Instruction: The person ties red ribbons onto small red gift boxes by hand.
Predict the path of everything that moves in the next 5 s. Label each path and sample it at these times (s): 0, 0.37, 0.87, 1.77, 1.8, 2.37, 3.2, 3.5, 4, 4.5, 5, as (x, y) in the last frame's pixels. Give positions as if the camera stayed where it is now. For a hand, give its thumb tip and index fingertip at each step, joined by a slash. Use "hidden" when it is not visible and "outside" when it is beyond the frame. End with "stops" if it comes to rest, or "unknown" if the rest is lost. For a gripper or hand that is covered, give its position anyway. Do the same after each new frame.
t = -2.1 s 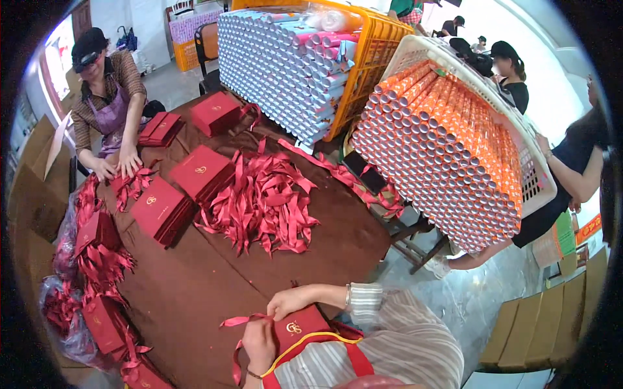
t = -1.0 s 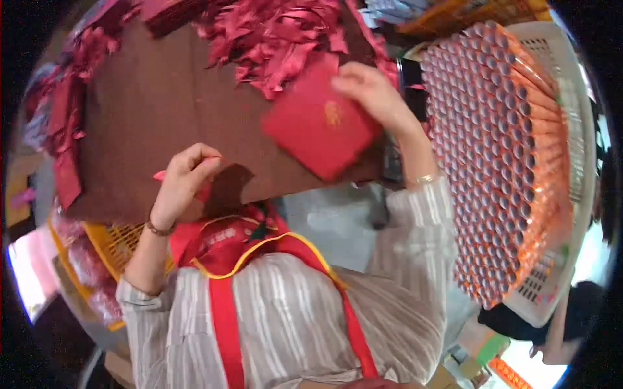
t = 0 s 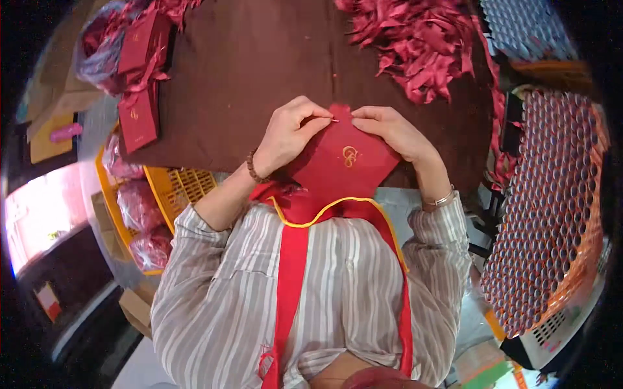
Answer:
red paper gift bag with gold logo: (341, 163) (324, 165) (328, 161) (318, 157) (317, 155) (312, 153) (293, 164) (285, 163) (272, 160) (269, 162) (275, 161)
red satin ribbon: (282, 185) (272, 193) (277, 190) (292, 139) (293, 138) (302, 110) (275, 157) (268, 162) (265, 158) (262, 153) (258, 148)
left hand: (327, 122)/(329, 117) (307, 128)/(305, 126) (311, 126)/(307, 127) (306, 120)/(302, 119) (306, 119)/(302, 119) (300, 122)/(296, 120) (273, 136)/(281, 132) (267, 143)/(275, 146) (264, 144)/(268, 143) (256, 154)/(269, 153) (276, 117)/(276, 120)
right hand: (355, 122)/(347, 124) (328, 122)/(321, 126) (329, 120)/(321, 122) (315, 126)/(310, 119) (314, 126)/(308, 119) (311, 122)/(307, 116) (291, 156)/(283, 148) (281, 162)/(276, 154) (281, 155)/(280, 147) (271, 159)/(267, 151) (279, 158)/(277, 149)

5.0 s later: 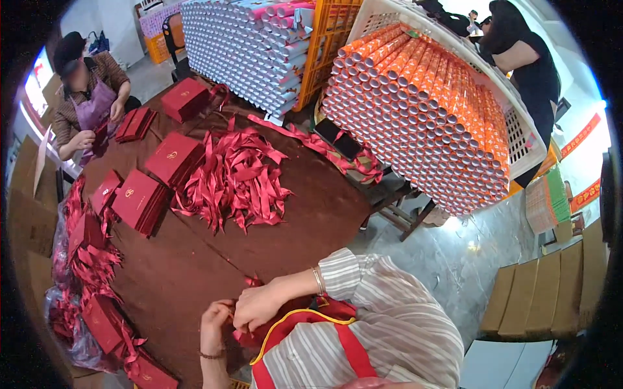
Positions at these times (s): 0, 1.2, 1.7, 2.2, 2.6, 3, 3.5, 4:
red paper gift bag with gold logo: (255, 333) (266, 306) (262, 314) (256, 308) (265, 309) (265, 307) (263, 317) (263, 325)
red satin ribbon: (238, 336) (244, 301) (254, 306) (273, 325) (219, 346) (224, 320) (218, 333) (211, 351)
left hand: (227, 311)/(230, 312) (247, 311)/(241, 308) (271, 322)/(266, 314) (275, 330)/(257, 309) (232, 364)/(210, 319) (192, 337)/(182, 314) (180, 339)/(175, 326) (160, 356)/(152, 344)
right hand: (253, 329)/(247, 326) (272, 283)/(264, 269) (260, 294)/(269, 287) (255, 284)/(264, 277) (261, 288)/(263, 278) (279, 262)/(275, 258) (277, 290)/(269, 282) (273, 300)/(266, 293)

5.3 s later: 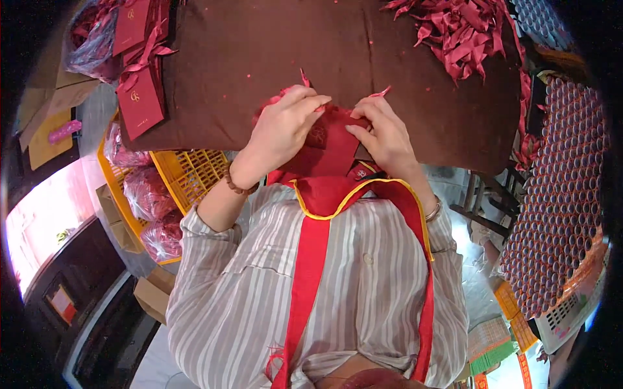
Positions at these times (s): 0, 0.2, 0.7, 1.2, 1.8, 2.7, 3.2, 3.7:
red paper gift bag with gold logo: (323, 144) (324, 143) (328, 139) (336, 147) (340, 155) stops
red satin ribbon: (271, 102) (270, 100) (279, 86) (283, 112) (280, 121) stops
left hand: (321, 110)/(324, 100) (325, 110)/(327, 103) (339, 93)/(339, 78) (340, 122)/(336, 116) (348, 120)/(339, 121) (348, 125)/(342, 124) (341, 129)/(340, 124) (338, 130)/(341, 125)
right hand: (355, 127)/(358, 115) (356, 127)/(360, 116) (372, 109)/(369, 112) (369, 113)/(369, 120) (365, 124)/(363, 118) stops

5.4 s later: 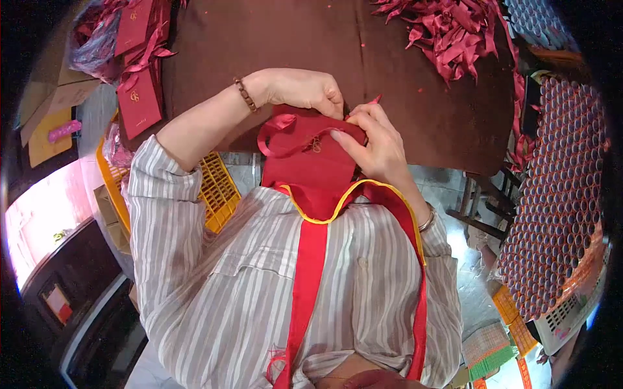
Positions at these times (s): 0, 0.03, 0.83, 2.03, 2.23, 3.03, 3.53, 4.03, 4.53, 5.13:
red paper gift bag with gold logo: (313, 154) (313, 154) (314, 151) (312, 152) (317, 147) (320, 143) (336, 110) (339, 115) (129, 99) (133, 98)
red satin ribbon: (284, 151) (284, 151) (288, 147) (338, 138) (331, 142) (334, 118) (355, 83) (372, 93) (111, 80) (126, 75)
left hand: (335, 120)/(332, 125) (335, 121)/(333, 126) (340, 120)/(339, 123) (385, 55)/(380, 59) (356, 40)/(365, 41) (284, 53)/(288, 54) (306, 103)/(313, 80) (314, 113)/(323, 90) (121, 119)/(118, 102) (137, 103)/(129, 90)
right hand: (338, 136)/(352, 125) (338, 136)/(352, 125) (343, 134)/(351, 122) (351, 141)/(351, 132) (356, 138)/(358, 128) (363, 149)/(362, 136) (375, 116)/(376, 97) (382, 106)/(382, 86) (359, 104)/(353, 99) (354, 114)/(351, 109)

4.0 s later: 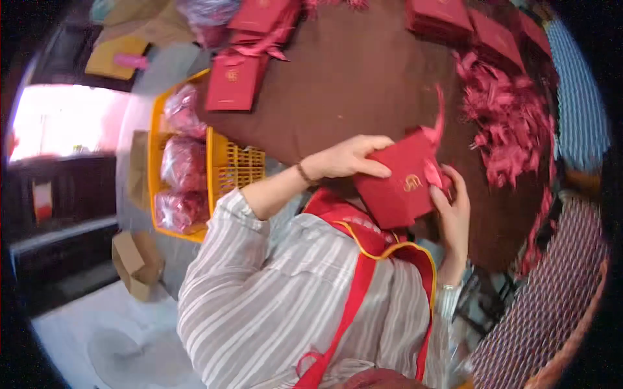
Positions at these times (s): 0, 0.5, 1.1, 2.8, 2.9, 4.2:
red paper gift bag with gold logo: (401, 181) (226, 78) stops
red satin ribbon: (433, 173) (218, 50) (229, 54) stops
red paper gift bag with gold logo: (440, 10) (440, 10) (440, 10) (436, 4) (432, 0) (425, 167)
left hand: (385, 173)/(396, 156) (206, 90)/(208, 73) (224, 84)/(223, 68) (412, 10)/(408, 2) (409, 7)/outside (399, 197)/(407, 194)
right hand: (434, 185)/(438, 168) (416, 177)/(411, 171) (407, 183)/(405, 178) (412, 187)/(409, 179) (412, 187)/(408, 179) (505, 161)/(510, 161)

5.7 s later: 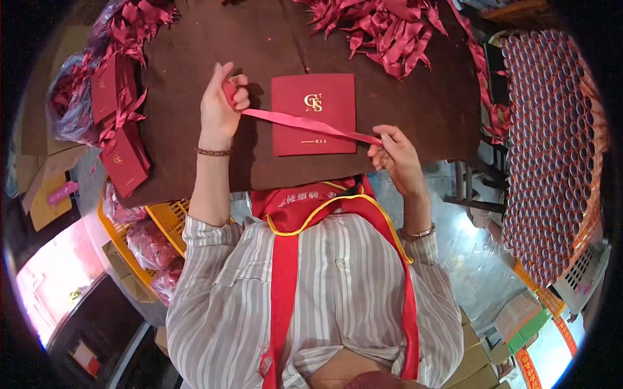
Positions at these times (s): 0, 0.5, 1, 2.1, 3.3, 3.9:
red paper gift bag with gold logo: (313, 114) (313, 114) (311, 127) (312, 161) (311, 165) (310, 166)
red satin ribbon: (302, 123) (287, 135) (281, 151) (289, 184) (295, 183) (291, 188)
left hand: (218, 68)/(236, 61) (220, 90)/(235, 84) (236, 106)/(243, 105) (286, 135)/(288, 128) (282, 131)/(279, 132) (292, 138)/(295, 132)
right hand: (385, 135)/(372, 130) (367, 111)/(369, 103) (305, 113)/(309, 86) (314, 124)/(307, 126) (320, 127)/(305, 127) (317, 130)/(302, 130)

